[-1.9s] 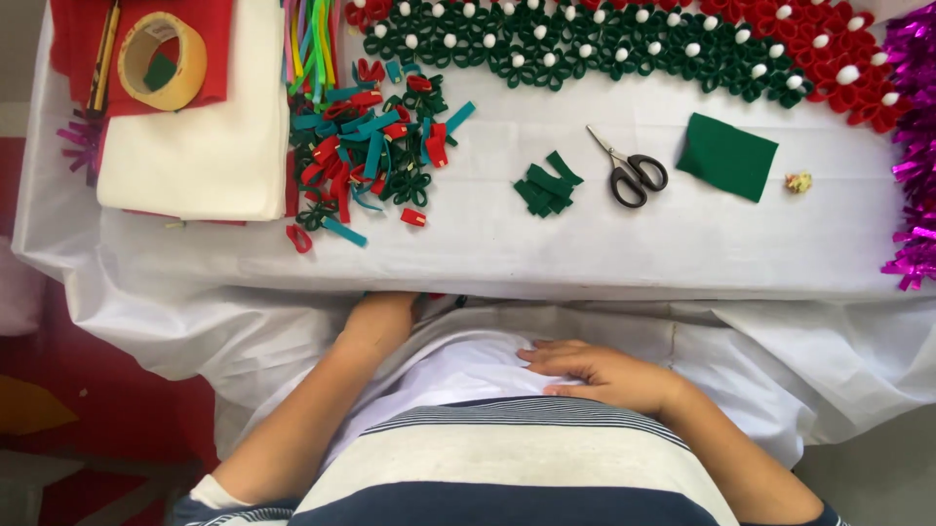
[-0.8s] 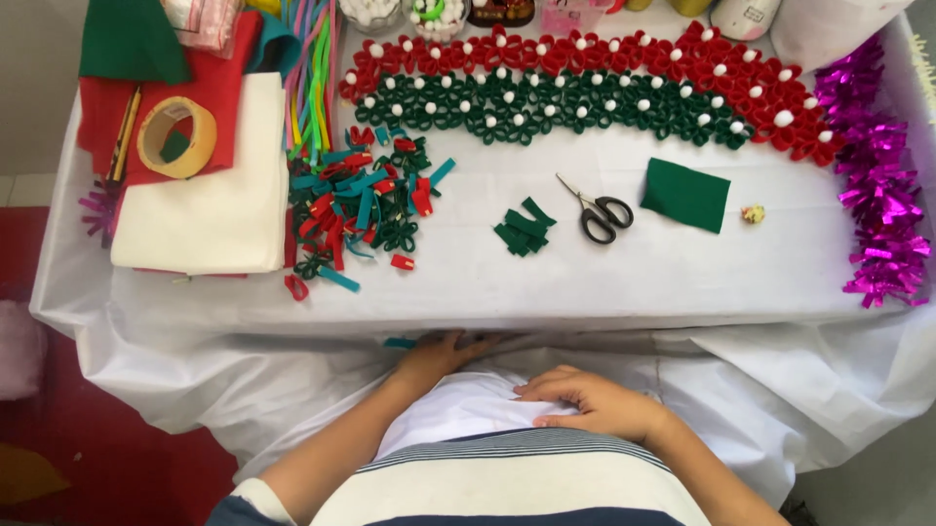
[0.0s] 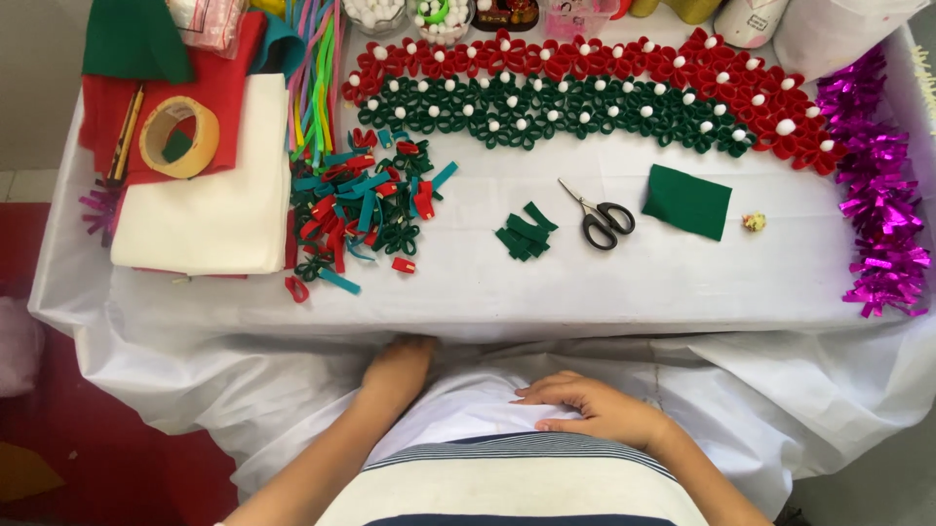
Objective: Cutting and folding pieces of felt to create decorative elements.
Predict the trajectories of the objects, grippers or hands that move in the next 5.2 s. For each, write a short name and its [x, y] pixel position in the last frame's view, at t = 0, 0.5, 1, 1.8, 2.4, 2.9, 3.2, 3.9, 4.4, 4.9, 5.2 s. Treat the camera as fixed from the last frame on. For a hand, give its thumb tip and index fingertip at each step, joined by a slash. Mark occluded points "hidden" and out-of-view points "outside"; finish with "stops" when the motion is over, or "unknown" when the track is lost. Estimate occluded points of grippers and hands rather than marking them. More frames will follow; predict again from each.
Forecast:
teal felt strip: [411, 351] [417, 355] [432, 338] [489, 276] hidden hidden hidden hidden hidden hidden hidden
short teal felt strip: hidden hidden hidden hidden [358, 241] [393, 202] hidden hidden hidden hidden hidden
small red felt loop: hidden hidden hidden [407, 287] [351, 250] [387, 263] [374, 250] [416, 224] [421, 254] [422, 276] [423, 265]
left hand: [417, 359]/[428, 347] [388, 357]/[394, 355] [402, 362]/[405, 355] [466, 280]/[458, 273] [292, 234]/[356, 199] [376, 233]/[392, 200] [317, 236]/[364, 198] [362, 220]/[354, 193] [419, 267]/[414, 235] [418, 279]/[408, 276] [417, 265]/[409, 264]
right hand: [537, 429]/[516, 405] [534, 429]/[512, 404] [535, 432]/[515, 409] [503, 266]/[513, 204] [386, 240]/[388, 212] [404, 211]/[395, 207] [397, 194]/[387, 153] [423, 226]/[417, 208] [422, 264]/[426, 234] [424, 283]/[420, 266] [439, 268]/[442, 247]

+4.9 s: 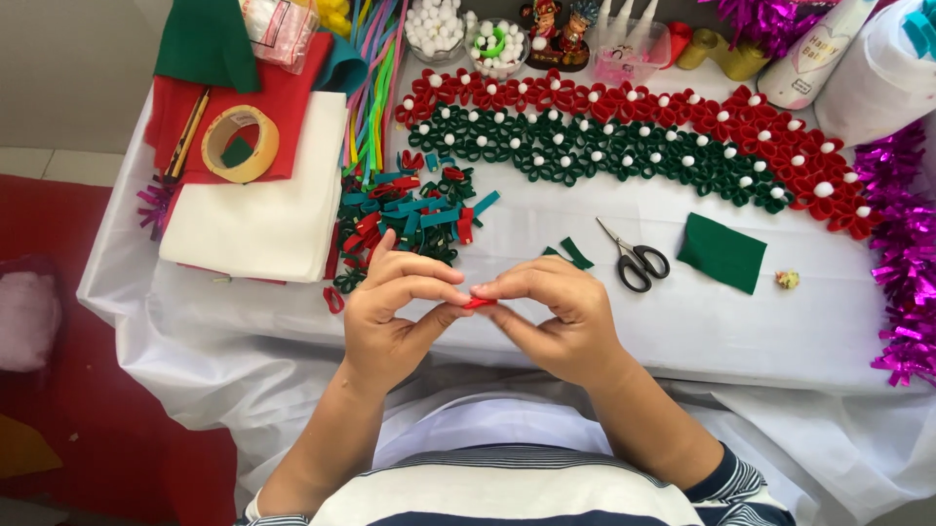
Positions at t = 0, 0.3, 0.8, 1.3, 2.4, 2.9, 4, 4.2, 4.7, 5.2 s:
dark green felt rectangle: [721, 253] [721, 253] [721, 253] [721, 253] [735, 244] [708, 247] [661, 32] [659, 22] [680, 16] [679, 17]
bunch of dark green felt strips: [567, 254] [567, 254] [567, 254] [578, 262] [581, 274] stops
left hand: [473, 305]/[465, 302] [469, 291]/[461, 288] [428, 234]/[430, 203] [545, 311]/[541, 257] [532, 307]/[564, 291] [531, 309]/[563, 293] [581, 9]/outside [628, 45]/outside [638, 52]/outside [640, 55]/[595, 13]
right hand: [479, 310]/[479, 293] [491, 295]/[497, 275] [576, 287]/[577, 245] [567, 286]/[560, 250] [695, 279]/[702, 242] [696, 255]/[719, 255] [719, 69]/[683, 60] [716, 91]/[691, 61] [689, 68]/[685, 51] [652, 102]/[689, 16]

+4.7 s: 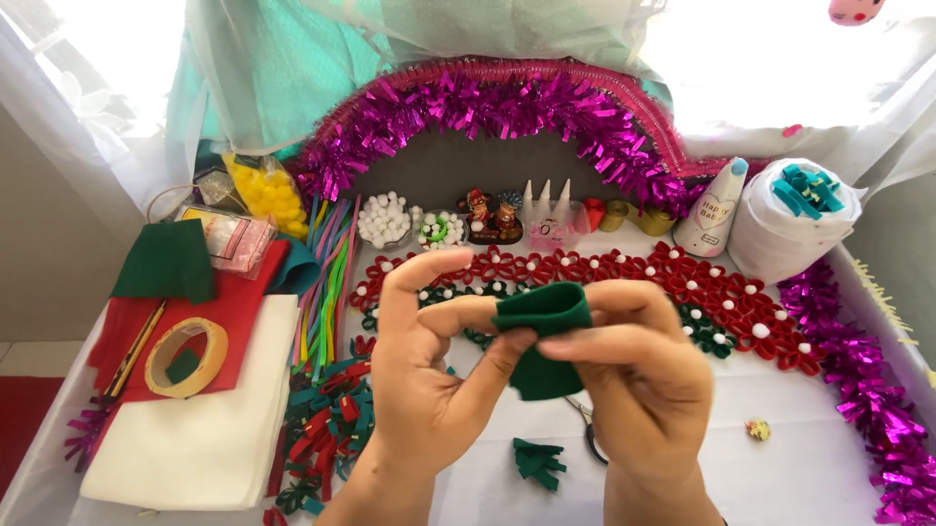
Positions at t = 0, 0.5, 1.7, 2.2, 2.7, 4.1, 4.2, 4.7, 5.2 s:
black-handled scissors: [588, 424] [588, 424] [588, 424] [588, 424] [588, 424] [611, 428] [614, 430] [687, 377] [571, 385]
dark green felt rectangle: [543, 336] [541, 330] [575, 342] [549, 357] [553, 361] [446, 267] [440, 266] [428, 263] [451, 252]
left hand: [521, 336]/[486, 281] [523, 341]/[471, 312] [560, 364]/[533, 303] [542, 358]/[527, 328] [537, 352]/[524, 330] [444, 301]/[419, 243] [436, 298]/[416, 240] [424, 302]/[401, 240] [441, 289]/[423, 230]
right hand: [573, 344]/[564, 334] [551, 359]/[567, 290] [609, 332]/[673, 249] [571, 350]/[577, 317] [583, 353]/[611, 309] [621, 437]/[637, 425] [612, 452]/[635, 430] [668, 392]/[669, 362] [652, 453]/[522, 430]

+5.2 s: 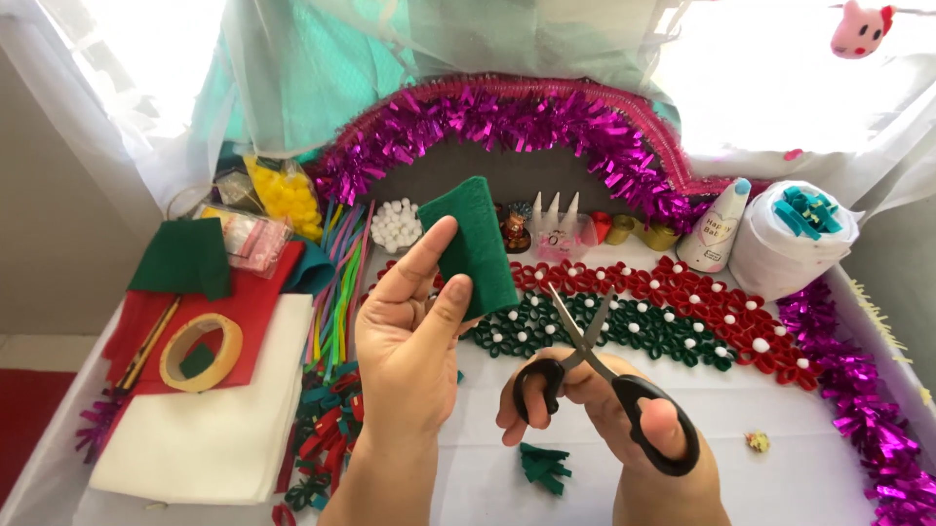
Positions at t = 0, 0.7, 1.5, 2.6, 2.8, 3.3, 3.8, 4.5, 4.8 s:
black-handled scissors: [588, 361] [594, 382] [593, 398] [595, 427] [621, 392] [598, 399] [625, 378] [703, 349] [727, 372]
dark green felt rectangle: [471, 247] [530, 287] [519, 301] [508, 308] [564, 338] [546, 341] [571, 359] [556, 354] [555, 330]
left hand: [461, 280]/[445, 226] [519, 327]/[509, 262] [507, 345]/[481, 275] [499, 347]/[475, 282] [540, 371]/[535, 313] [525, 371]/[508, 309] [536, 378]/[537, 333] [525, 356]/[557, 330] [537, 338]/[521, 261]
right hand: [662, 418]/[538, 409] [659, 463]/[526, 359] [680, 500]/[502, 372] [703, 499]/[540, 442] [724, 489]/[539, 387] [648, 480]/[575, 450] [717, 476]/[587, 445] [594, 344]/[679, 304] [599, 343]/[689, 319]

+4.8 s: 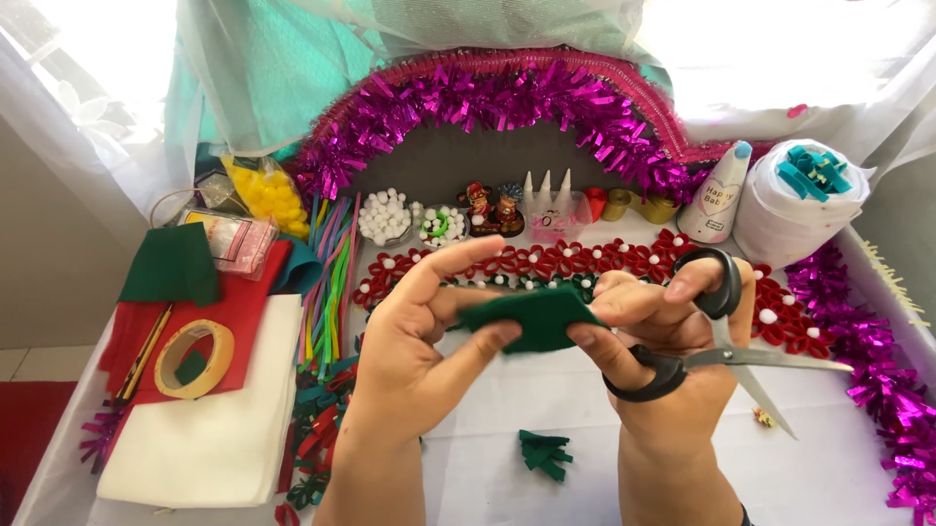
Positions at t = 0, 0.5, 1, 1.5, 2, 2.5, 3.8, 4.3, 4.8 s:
black-handled scissors: [717, 355] [683, 345] [765, 333] [740, 353] [703, 364] [703, 431] [655, 359] [692, 375] [691, 387]
dark green felt rectangle: [535, 319] [538, 319] [582, 301] [557, 326] [530, 348] [537, 308] [522, 337] [539, 345] [538, 353]
dark green felt piece: hidden hidden [396, 358] [385, 418] hidden hidden hidden hidden hidden
left hand: [516, 328]/[497, 248] [532, 345]/[498, 284] [388, 342]/[397, 326] [371, 331]/[310, 270] [500, 357]/[486, 264] [528, 351]/[517, 292] [524, 340]/[490, 265] [540, 346]/[495, 280] [543, 354]/[499, 287]
right hand: [583, 330]/[676, 301] [579, 323]/[661, 296] [635, 300]/[722, 289] [610, 324]/[694, 300] [576, 336]/[668, 306] [571, 363]/[679, 344] [549, 350]/[621, 311] [566, 356]/[645, 330] [571, 357]/[648, 334]

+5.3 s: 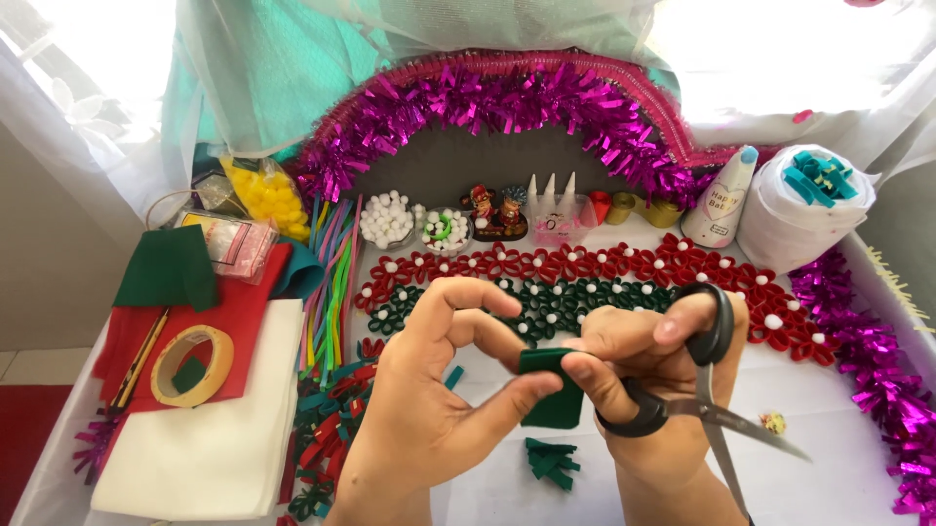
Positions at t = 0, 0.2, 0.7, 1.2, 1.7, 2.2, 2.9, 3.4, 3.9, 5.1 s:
black-handled scissors: [702, 406] [707, 386] [698, 379] [695, 448] [729, 412] [645, 465] [718, 415] [730, 422] [750, 428] [723, 449]
dark green felt rectangle: [551, 386] [553, 360] [552, 357] [524, 333] [541, 342] [539, 361] [546, 362] [555, 373] [563, 382] [565, 376]
left hand: [557, 384]/[509, 313] [548, 365]/[510, 315] [543, 362]/[508, 316] [547, 362]/[480, 312] [549, 360]/[549, 297] [547, 345]/[548, 317] [551, 346]/[536, 316] [537, 346]/[529, 334] [529, 356]/[547, 342] [570, 393]/[565, 359]
right hand: [579, 359]/[670, 342] [575, 363]/[668, 330] [574, 363]/[653, 324] [541, 408]/[657, 352] [597, 342]/[692, 340] [577, 379]/[638, 405] [574, 378]/[677, 340] [596, 353]/[705, 351] [604, 370]/[710, 346] [587, 391]/[703, 358]

